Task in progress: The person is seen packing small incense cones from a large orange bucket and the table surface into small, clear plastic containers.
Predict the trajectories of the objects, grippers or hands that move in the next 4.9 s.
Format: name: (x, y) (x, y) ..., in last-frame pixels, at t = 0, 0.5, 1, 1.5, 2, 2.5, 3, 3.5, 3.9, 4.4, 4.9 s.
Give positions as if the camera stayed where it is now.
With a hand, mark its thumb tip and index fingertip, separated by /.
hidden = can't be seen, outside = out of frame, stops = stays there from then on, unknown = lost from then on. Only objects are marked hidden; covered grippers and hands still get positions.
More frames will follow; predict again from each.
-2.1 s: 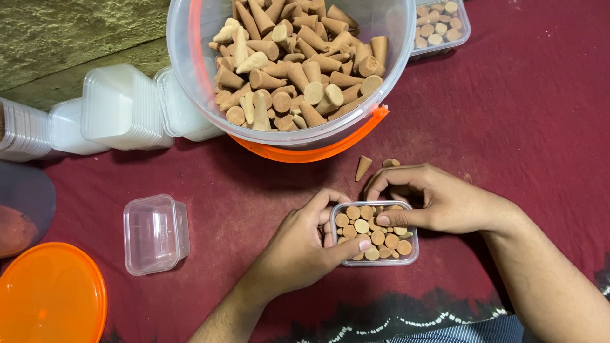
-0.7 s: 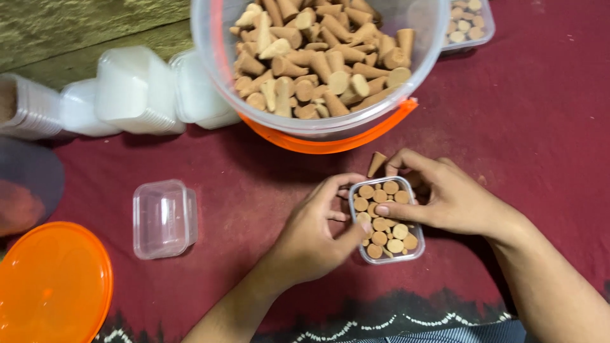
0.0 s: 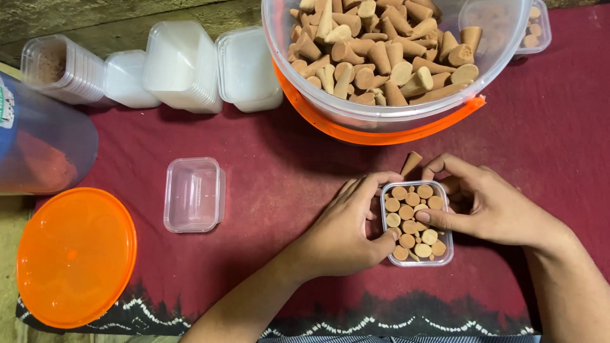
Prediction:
left hand: (392, 235)/(401, 178) (402, 246)/(403, 181) (403, 252)/(403, 180) (400, 256)/(404, 180) (398, 246)/(401, 179) (400, 243)/(401, 180) (402, 239)/(396, 178) (400, 229)/(398, 181) (398, 229)/(397, 180) (386, 223)/(397, 181) (392, 218)/(398, 181)
right hand: (420, 219)/(423, 191) (417, 215)/(421, 192) (418, 215)/(422, 192) (424, 219)/(421, 193) (426, 206)/(419, 191) (420, 210)/(419, 191) (421, 209)/(418, 188) (417, 211)/(417, 188) (415, 209)/(416, 191) (417, 196)/(416, 191) (418, 189)/(418, 191)

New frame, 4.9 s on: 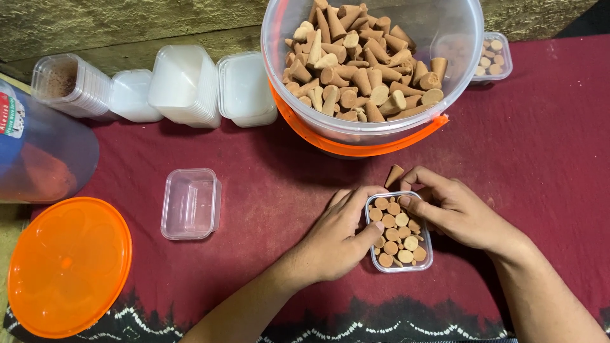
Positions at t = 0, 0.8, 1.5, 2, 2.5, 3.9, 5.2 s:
brown incense cone: (394, 175) (394, 175) (403, 173) (418, 212) (400, 254) (400, 265) (399, 232)
left hand: (380, 226)/(385, 192) (378, 210)/(385, 198) (382, 217)/(385, 197) (380, 246)/(384, 188) (382, 256)/(384, 188) (381, 254)/(384, 191) (392, 254)/(387, 193)
right hand: (404, 200)/(404, 202) (418, 187)/(425, 167) (420, 180)/(413, 166) (426, 221)/(433, 206) (412, 258)/(409, 250) (405, 277)/(408, 276) (410, 239)/(408, 234)

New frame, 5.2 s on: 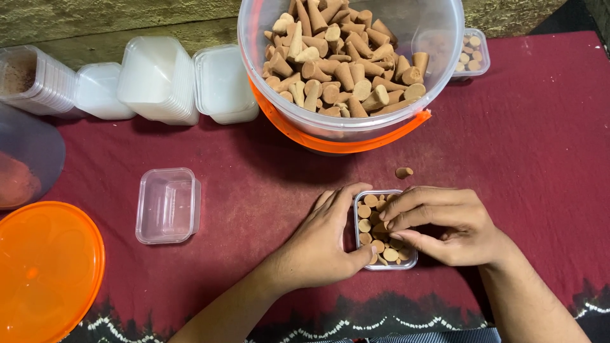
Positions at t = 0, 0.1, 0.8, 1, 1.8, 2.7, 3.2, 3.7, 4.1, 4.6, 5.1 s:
brown incense cone: (383, 228) (382, 228) (383, 256) (383, 261) (381, 260) (387, 262) (389, 261) (409, 257) (427, 227) (412, 240) (390, 265)
left hand: (377, 250)/(371, 189) (377, 251)/(371, 189) (372, 247)/(370, 188) (366, 247)/(368, 188) (365, 255)/(369, 188) (370, 257)/(369, 187) (367, 257)/(369, 188) (387, 271)/(369, 184) (387, 265)/(371, 185) (381, 258)/(373, 187) (379, 257)/(373, 187)
right hand: (394, 235)/(392, 230) (394, 235)/(392, 230) (395, 261)/(394, 261) (394, 268)/(397, 272) (390, 270)/(388, 269) (398, 270)/(392, 264) (400, 268)/(397, 266) (421, 266)/(424, 262) (439, 230)/(444, 221) (423, 243)/(424, 238) (398, 273)/(397, 274)

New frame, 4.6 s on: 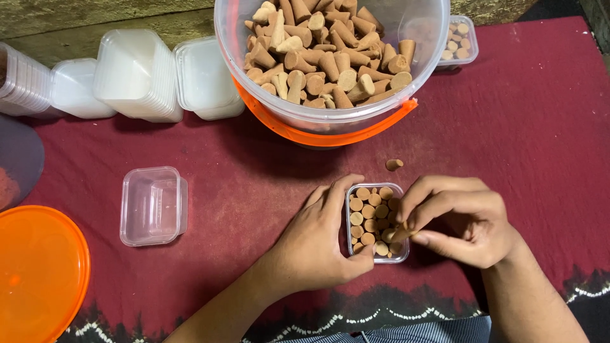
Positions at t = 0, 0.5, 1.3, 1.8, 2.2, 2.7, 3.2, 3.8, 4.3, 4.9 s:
brown incense cone: (401, 232) (380, 259) (378, 256) (379, 263) (377, 272) (377, 269) (374, 265) stops
left hand: (371, 252)/(362, 180) (369, 251)/(361, 181) (367, 251)/(361, 176) (364, 255)/(362, 181) (365, 258)/(361, 184) (358, 255)/(361, 183) (354, 255)/(360, 183) (358, 251)/(360, 182) (355, 250)/(361, 181) (356, 255)/(360, 182)
right hand: (412, 236)/(413, 231) (387, 267)/(387, 267) (385, 270)/(384, 267) (387, 276)/(380, 271) (383, 287)/(379, 275) (389, 274)/(377, 273) (383, 275)/(375, 271) (377, 275)/(371, 265) (383, 268)/(368, 264) (378, 270)/(372, 265)

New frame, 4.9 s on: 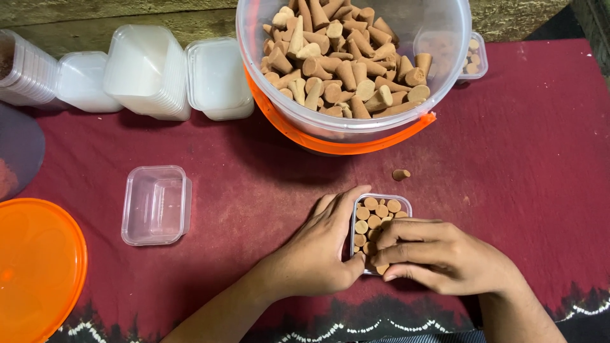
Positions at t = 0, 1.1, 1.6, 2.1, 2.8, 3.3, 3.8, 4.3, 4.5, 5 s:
brown incense cone: (381, 268) (379, 268) (374, 264) (379, 269) (383, 267) (402, 261) (389, 269) (383, 265) stops
left hand: (362, 260)/(369, 188) (359, 259)/(368, 189) (357, 258)/(368, 188) (360, 256)/(368, 188) (367, 260)/(369, 187) (376, 258)/(365, 186) (369, 261)/(368, 187) stops
right hand: (387, 276)/(380, 271) (378, 283)/(369, 269) (392, 279)/(371, 275) (388, 279)/(371, 270) (378, 283)/(379, 267) (407, 264)/(403, 255) (391, 280)/(384, 272) (389, 279)/(383, 275) (390, 278)/(382, 276) (379, 286)/(385, 275)

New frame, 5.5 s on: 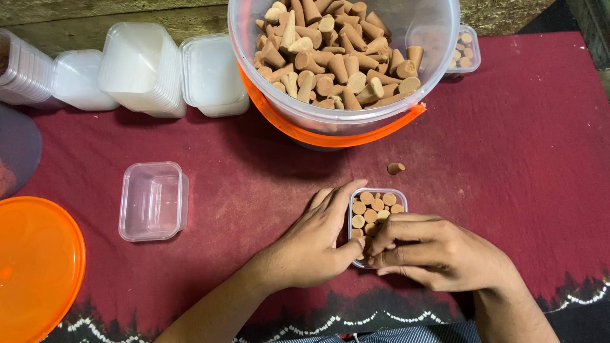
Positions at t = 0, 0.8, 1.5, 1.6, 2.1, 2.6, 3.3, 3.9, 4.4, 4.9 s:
small clear container filled with incense cones: (378, 228) (382, 227) (382, 233) (382, 233) (384, 237) stops
brown incense cone: (376, 259) (384, 259) (408, 230) (412, 215) (399, 212) (382, 215) (375, 217) (368, 222) (376, 221) (364, 213)
left hand: (358, 243)/(365, 182) (364, 243)/(363, 183) (375, 259)/(367, 192) (375, 258)/(370, 195) (376, 243)/(367, 204) (364, 223)/(370, 206) (356, 214)/(368, 206) (356, 231)/(371, 208) stops
right hand: (383, 273)/(373, 270) (383, 268)/(378, 260) (409, 232)/(415, 220) (416, 216)/(422, 204) (399, 213)/(405, 204) (387, 219)/(390, 207) (377, 229)/(376, 213) (376, 232)/(370, 219) (375, 230)/(383, 217) (374, 225)/(378, 213)

